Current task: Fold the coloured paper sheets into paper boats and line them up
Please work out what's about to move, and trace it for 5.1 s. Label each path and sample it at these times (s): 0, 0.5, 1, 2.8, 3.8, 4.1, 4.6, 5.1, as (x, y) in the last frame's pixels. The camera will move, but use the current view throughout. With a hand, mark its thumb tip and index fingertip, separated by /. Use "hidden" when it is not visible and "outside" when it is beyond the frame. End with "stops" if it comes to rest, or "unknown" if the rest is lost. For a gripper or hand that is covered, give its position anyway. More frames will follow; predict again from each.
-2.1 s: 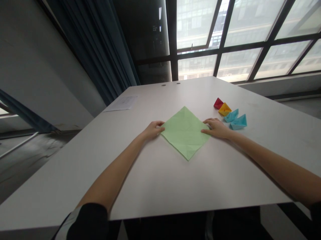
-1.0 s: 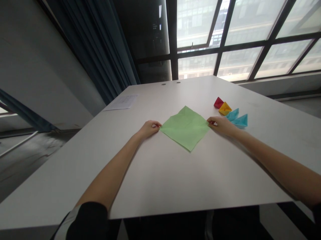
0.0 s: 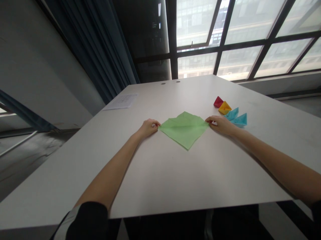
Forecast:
green paper sheet: (185, 129) (185, 135) (186, 136) (187, 128) (185, 123) (184, 127) (183, 129) (187, 132)
left hand: (157, 128)/(161, 127) (156, 129)/(161, 129) (180, 132)/(181, 128) (163, 115)/(164, 116) (165, 117)/(163, 107) (167, 121)/(170, 117) (174, 121)/(173, 119) (180, 123)/(179, 124)
right hand: (211, 125)/(205, 124) (212, 126)/(205, 127) (194, 133)/(190, 132) (202, 118)/(201, 120) (202, 119)/(200, 117) (200, 122)/(198, 117) (197, 123)/(196, 121) (197, 125)/(198, 126)

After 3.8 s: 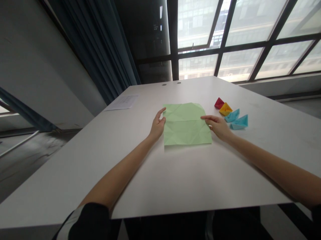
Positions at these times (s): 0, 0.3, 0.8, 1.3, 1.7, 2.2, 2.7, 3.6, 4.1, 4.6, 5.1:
green paper sheet: (187, 124) (186, 128) (185, 130) (190, 133) (189, 135) (190, 133) (189, 137) (185, 133) stops
left hand: (167, 118)/(165, 108) (169, 122)/(172, 118) (176, 122)/(175, 120) (183, 125)/(182, 125) (182, 126)/(181, 120) (183, 128)/(183, 127) (178, 136)/(185, 129) (184, 138)/(183, 136) (186, 138)/(183, 128) (178, 133)/(178, 128) (179, 134)/(177, 128)
right hand: (204, 120)/(202, 118) (202, 123)/(200, 118) (199, 124)/(198, 123) (200, 126)/(200, 127) (198, 128)/(199, 131) (196, 128)/(196, 124) (197, 130)/(195, 126) (192, 138)/(189, 138) (192, 135)/(191, 135) (195, 133)/(194, 127) (196, 132)/(195, 127)

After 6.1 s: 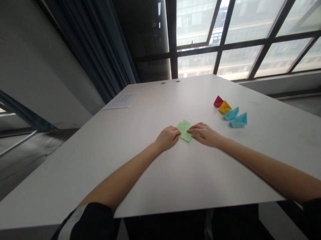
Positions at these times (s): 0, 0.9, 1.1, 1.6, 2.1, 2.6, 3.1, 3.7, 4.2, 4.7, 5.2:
green paper sheet: (185, 131) (184, 130) (184, 130) (185, 131) (185, 130) (184, 127) (184, 120) (194, 111) (185, 128) (185, 129) (185, 134)
left hand: (178, 135)/(181, 136) (176, 131)/(176, 128) (174, 132)/(177, 129) (176, 136)/(180, 137) (176, 134)/(179, 134) (178, 130)/(176, 128) (177, 126)/(172, 120) (173, 128)/(171, 120) (178, 131)/(180, 131) (179, 133)/(176, 125) (173, 132)/(177, 132)
right hand: (193, 136)/(187, 133) (193, 136)/(187, 134) (193, 136)/(187, 133) (193, 136)/(186, 132) (194, 140)/(188, 143) (193, 142)/(188, 142) (191, 130)/(198, 122) (201, 120)/(206, 116) (190, 143)/(186, 141) (196, 130)/(194, 125) (201, 131)/(193, 132)

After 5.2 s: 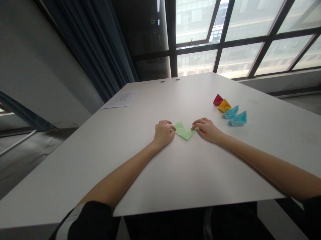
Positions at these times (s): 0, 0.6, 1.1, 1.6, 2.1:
left hand: (172, 131)/(176, 131) (177, 130)/(175, 126) (174, 130)/(175, 127) (175, 134)/(181, 134) (178, 132)/(181, 129)
right hand: (200, 130)/(192, 130) (189, 135)/(186, 132) (189, 136)/(186, 132) (189, 135)/(185, 131) (193, 139)/(186, 141)

